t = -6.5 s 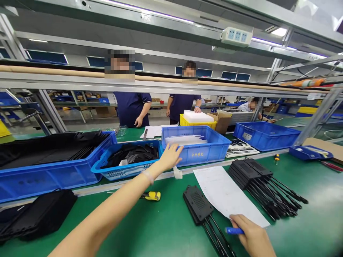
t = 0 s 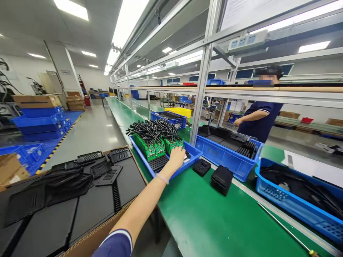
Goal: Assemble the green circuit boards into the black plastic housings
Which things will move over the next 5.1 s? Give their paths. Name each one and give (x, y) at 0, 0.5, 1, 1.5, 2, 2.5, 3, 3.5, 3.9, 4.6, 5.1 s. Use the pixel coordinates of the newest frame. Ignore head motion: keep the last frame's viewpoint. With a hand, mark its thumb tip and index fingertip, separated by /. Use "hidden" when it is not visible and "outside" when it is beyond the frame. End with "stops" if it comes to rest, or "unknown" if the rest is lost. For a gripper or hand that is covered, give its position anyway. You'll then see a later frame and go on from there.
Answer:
green circuit board with cables: hidden hidden (230, 161) outside outside outside outside (285, 250) (285, 251) outside outside
green circuit board with cables: hidden hidden (221, 147) (269, 233) (254, 233) (259, 240) (258, 241) (259, 237) (262, 237) (257, 234) (257, 237)
left hand: (188, 158)/(187, 152) (184, 140)/(183, 136) (207, 156)/(210, 150) (269, 213)/(258, 206) (275, 245)/(274, 238) (281, 256)/(283, 249) outside/(280, 251) outside outside (277, 247)/(274, 241) (275, 244)/(278, 248)

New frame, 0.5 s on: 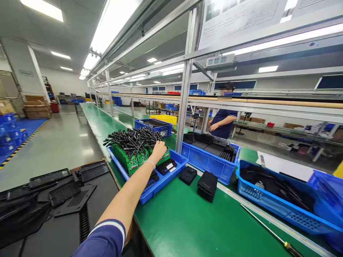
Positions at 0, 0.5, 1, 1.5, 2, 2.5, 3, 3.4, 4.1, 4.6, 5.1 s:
green circuit board with cables: hidden (213, 167) outside outside outside outside (268, 251) (267, 252) outside outside outside
green circuit board with cables: hidden (203, 154) (252, 236) (240, 239) (244, 246) (244, 247) (245, 243) (247, 241) (242, 240) (243, 244) (200, 203)
left hand: (169, 149)/(168, 144) (192, 164)/(195, 158) (250, 215)/(242, 209) (259, 248)/(258, 240) outside/(266, 250) outside/(264, 252) outside outside (261, 250)/(258, 243) (259, 247)/(262, 249) (207, 212)/(204, 198)

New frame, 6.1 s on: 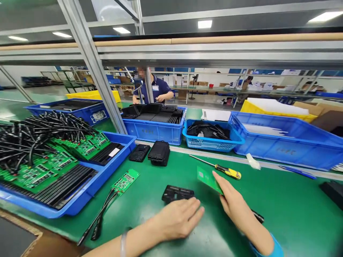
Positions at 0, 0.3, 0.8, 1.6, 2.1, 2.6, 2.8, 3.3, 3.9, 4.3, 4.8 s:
green circuit board with cables: (209, 179) (201, 197) (191, 197) (189, 201) (191, 203) (191, 205) (191, 202) (192, 202) (192, 201) (193, 201) (188, 199)
black plastic housing base: (177, 194) (176, 195) (192, 208) (192, 211) (194, 215) (195, 217) (196, 214) (197, 213) (194, 213) (197, 212) (189, 203)
yellow-handled screwdriver: (223, 169) (223, 169) (223, 169) (223, 169) (223, 169) (223, 169) (223, 169) (223, 169) (223, 169) (223, 169) (215, 168)
left hand: (194, 217)/(201, 209) (205, 210)/(206, 187) (192, 209)/(198, 189) (190, 223)/(196, 196) (193, 223)/(198, 199) (194, 223)/(199, 200) (194, 220)/(199, 198) (196, 214)/(200, 199) (193, 228)/(198, 203) (197, 220)/(198, 201) (196, 210)/(198, 201)
right hand: (224, 192)/(213, 172) (217, 198)/(207, 181) (205, 200)/(203, 202) (203, 198)/(201, 197) (206, 197)/(208, 206) (206, 201)/(207, 206) (205, 201)/(204, 203) (205, 199)/(201, 201) (205, 202)/(203, 209) (206, 201)/(201, 205) (212, 168)/(216, 170)

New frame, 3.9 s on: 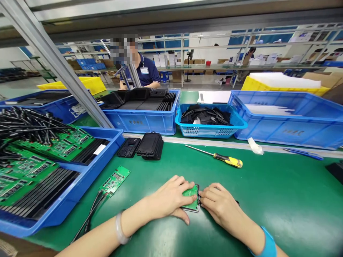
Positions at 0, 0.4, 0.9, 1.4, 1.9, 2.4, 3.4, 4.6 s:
green circuit board with cables: (188, 198) (190, 196) (185, 195) (184, 192) (180, 194) (183, 194) (189, 193) (188, 195)
black plastic housing base: (191, 209) (195, 207) (185, 199) (183, 195) (176, 200) (180, 200) (187, 200) (193, 203)
yellow-handled screwdriver: (223, 158) (223, 158) (212, 159) (190, 181) (160, 191) (190, 210) (171, 204) (169, 216)
left hand: (191, 226)/(195, 198) (195, 215)/(196, 196) (194, 205)/(196, 195) (196, 207)/(197, 196) (207, 214)/(203, 196) unknown
right hand: (202, 200)/(200, 206) (204, 198)/(199, 201) (210, 159)/(214, 161) (187, 175)/(189, 179) (163, 187)/(166, 193) (194, 191)/(196, 198) (185, 185)/(187, 189) (192, 187)/(191, 190)

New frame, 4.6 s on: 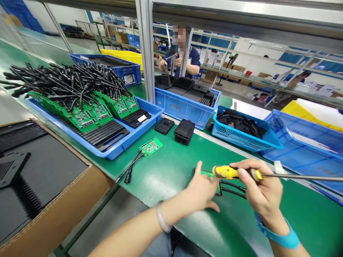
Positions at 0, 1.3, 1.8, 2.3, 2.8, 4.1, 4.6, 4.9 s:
green circuit board with cables: (208, 181) (207, 177) (206, 181) (209, 180) (250, 164) hidden hidden hidden
black plastic housing base: (212, 189) (207, 179) (206, 184) (208, 182) (244, 164) (229, 175) (228, 171) (227, 169)
black plastic housing cover: hidden hidden (186, 128) (190, 122) (204, 153) (229, 172) (228, 168) (227, 166)
yellow-handled screwdriver: (244, 173) (236, 190) (243, 167) (245, 163) stops
left hand: (220, 210)/(218, 175) (207, 191)/(212, 188) (208, 166)/(209, 160) (195, 131)/(182, 112) (204, 141)/(212, 148) (228, 183)/(228, 161) unknown
right hand: (236, 170)/(236, 172) (234, 184)/(234, 187) (239, 164)/(234, 163) (215, 193)/(213, 171) (254, 166)/(237, 164) unknown

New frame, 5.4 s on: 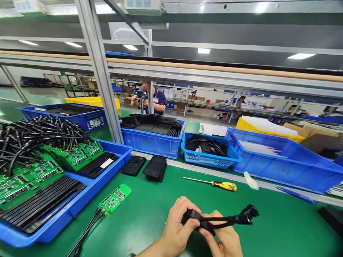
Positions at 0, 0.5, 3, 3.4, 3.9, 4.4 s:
green circuit board with cables: (115, 199) (115, 199) (209, 204) (191, 220) outside outside
black plastic housing base: (197, 222) (201, 216) hidden hidden hidden hidden
black plastic housing cover: (198, 218) (199, 211) hidden hidden hidden hidden
black plastic housing base: (134, 165) (134, 165) (137, 185) outside outside outside
left hand: (200, 221)/(201, 218) (194, 221)/(205, 221) (132, 188)/(138, 183) outside outside/(191, 247) outside
right hand: (204, 231)/(200, 221) (209, 234)/(203, 215) (211, 245)/(203, 227) (210, 246)/(202, 220) outside/(191, 256) outside

